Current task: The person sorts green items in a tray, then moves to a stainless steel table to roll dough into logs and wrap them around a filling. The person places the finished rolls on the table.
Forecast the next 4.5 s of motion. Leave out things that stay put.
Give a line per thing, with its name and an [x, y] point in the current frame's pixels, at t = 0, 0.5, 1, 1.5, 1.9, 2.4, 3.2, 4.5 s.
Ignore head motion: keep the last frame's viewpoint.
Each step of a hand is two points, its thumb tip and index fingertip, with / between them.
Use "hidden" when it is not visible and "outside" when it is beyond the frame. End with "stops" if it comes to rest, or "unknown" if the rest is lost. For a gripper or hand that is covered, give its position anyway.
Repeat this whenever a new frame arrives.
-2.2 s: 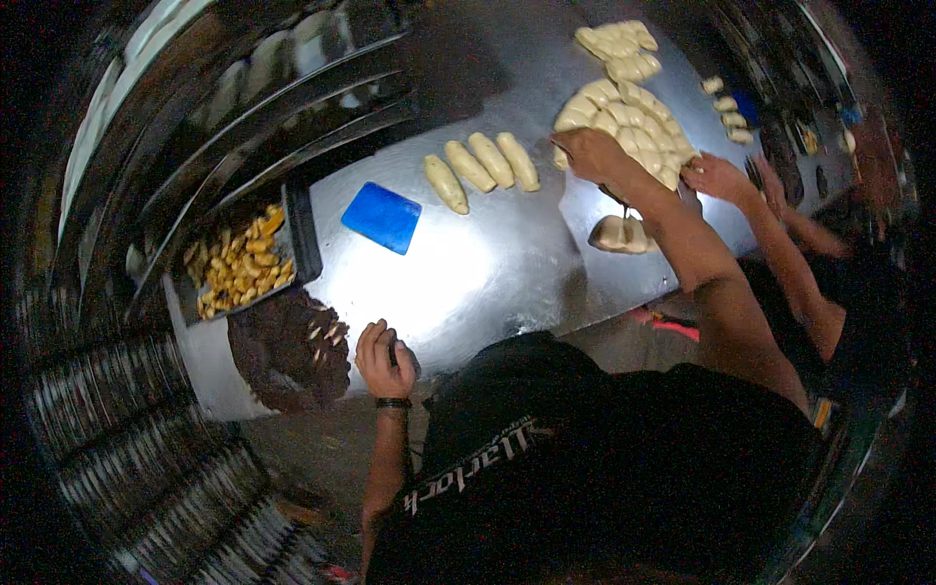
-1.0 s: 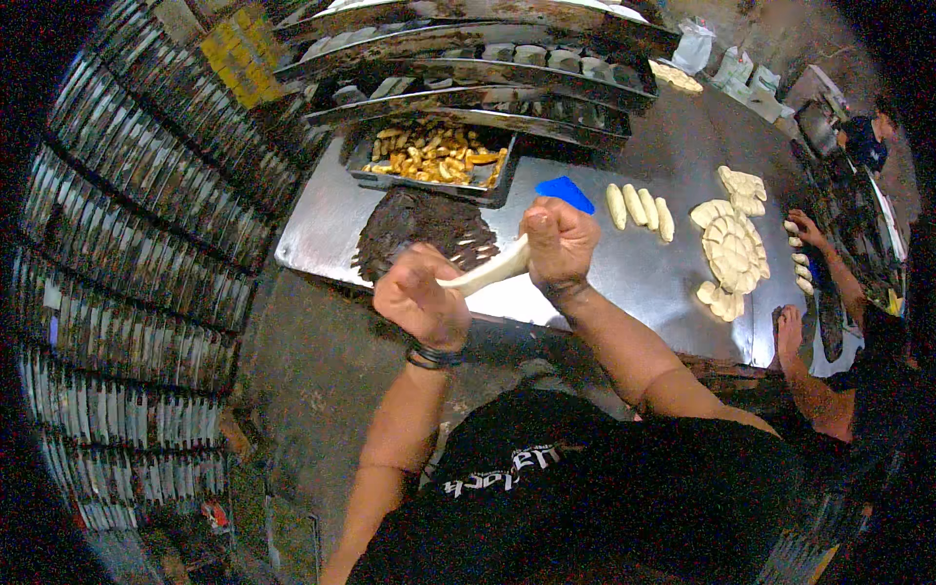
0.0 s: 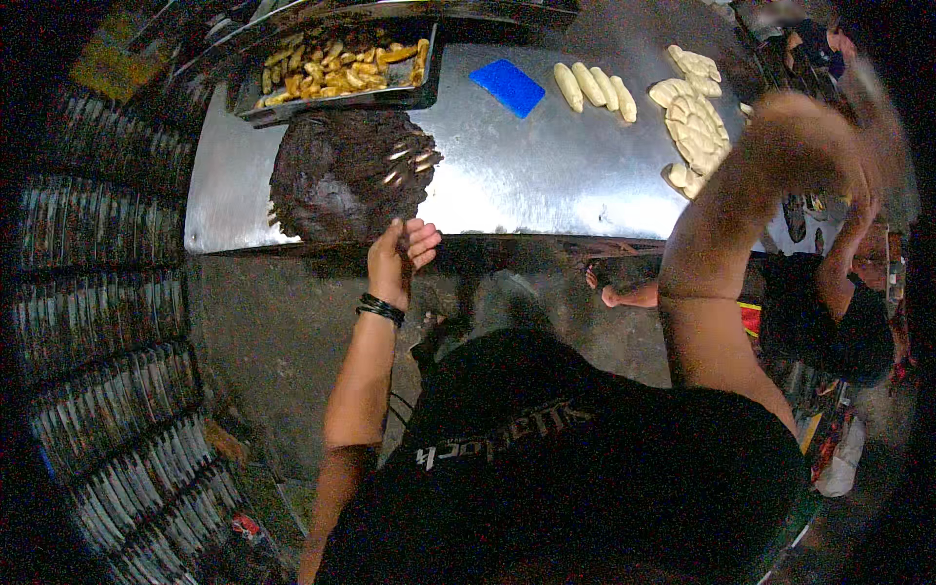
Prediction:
dough piece for filled roll: [508, 158] [516, 150] [538, 186] [547, 172] [523, 164] [528, 172] stops
dollop of chocolate filling: hidden hidden hidden [384, 139] [515, 138] [515, 142] [515, 142] hidden
yellow banana slice: hidden hidden hidden hidden hidden hidden [373, 54] [504, 140]
left hand: [397, 219]/[422, 225] [520, 173]/[500, 139] [539, 187]/[513, 182] [547, 199]/[536, 161] [539, 263]/[554, 226] [409, 198]/[408, 183] [275, 201]/[274, 179] [498, 146]/[491, 143]
right hand: [569, 105]/[574, 62] [549, 251]/[541, 208] [386, 153]/[371, 149] [395, 140]/[392, 135] [540, 153]/[521, 133] [532, 167]/[524, 157] [377, 55]/[376, 47] [515, 147]/[499, 136]

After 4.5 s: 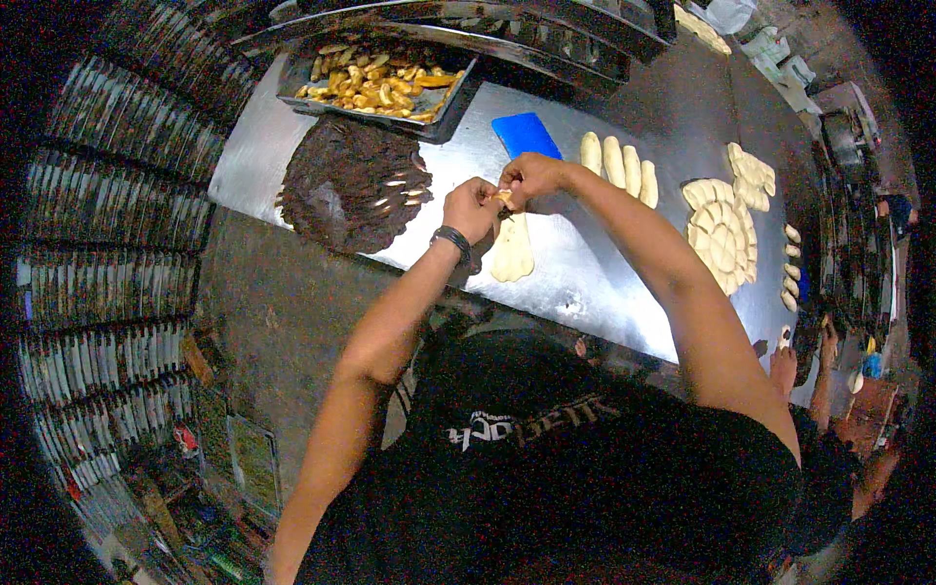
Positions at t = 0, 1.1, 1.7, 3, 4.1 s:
dough piece for filled roll: [512, 244] [515, 239] [517, 246] [532, 271] [660, 203]
left hand: [495, 201]/[490, 196] [490, 294]/[510, 257] [477, 306]/[504, 267] [468, 328]/[505, 302] [478, 290]/[484, 248]
right hand: [513, 206]/[504, 190] [525, 273]/[516, 252] [509, 287]/[514, 254] [515, 312]/[523, 285] [541, 301]/[557, 253]

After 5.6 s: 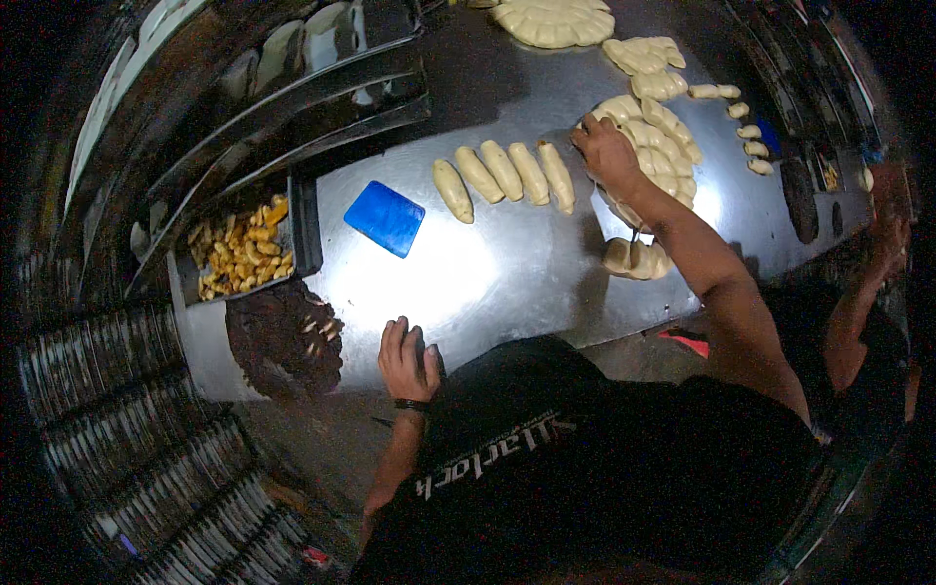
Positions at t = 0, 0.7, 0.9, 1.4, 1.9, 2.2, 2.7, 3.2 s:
pale dough piece: [597, 120] [480, 164] [366, 274] [615, 78] [605, 157] [520, 166] [315, 282] [308, 471]
strand of linked dough pieces: hidden [514, 174] [370, 274] [324, 312] [336, 149] [384, 175] [395, 156] [395, 156]
left hand: [429, 347]/[417, 330] [345, 277]/[353, 244] [289, 295]/[306, 244] [307, 339]/[305, 327] [298, 154]/[287, 145] [339, 199]/[313, 207] [264, 268]/[297, 262] [254, 478]/[270, 454]
right hand: [585, 148]/[578, 135] [501, 141]/[495, 134] [366, 226]/[355, 222] [643, 88]/[637, 59] [632, 152]/[625, 134] [543, 151]/[534, 140] [312, 303]/[318, 255] [275, 478]/[305, 454]

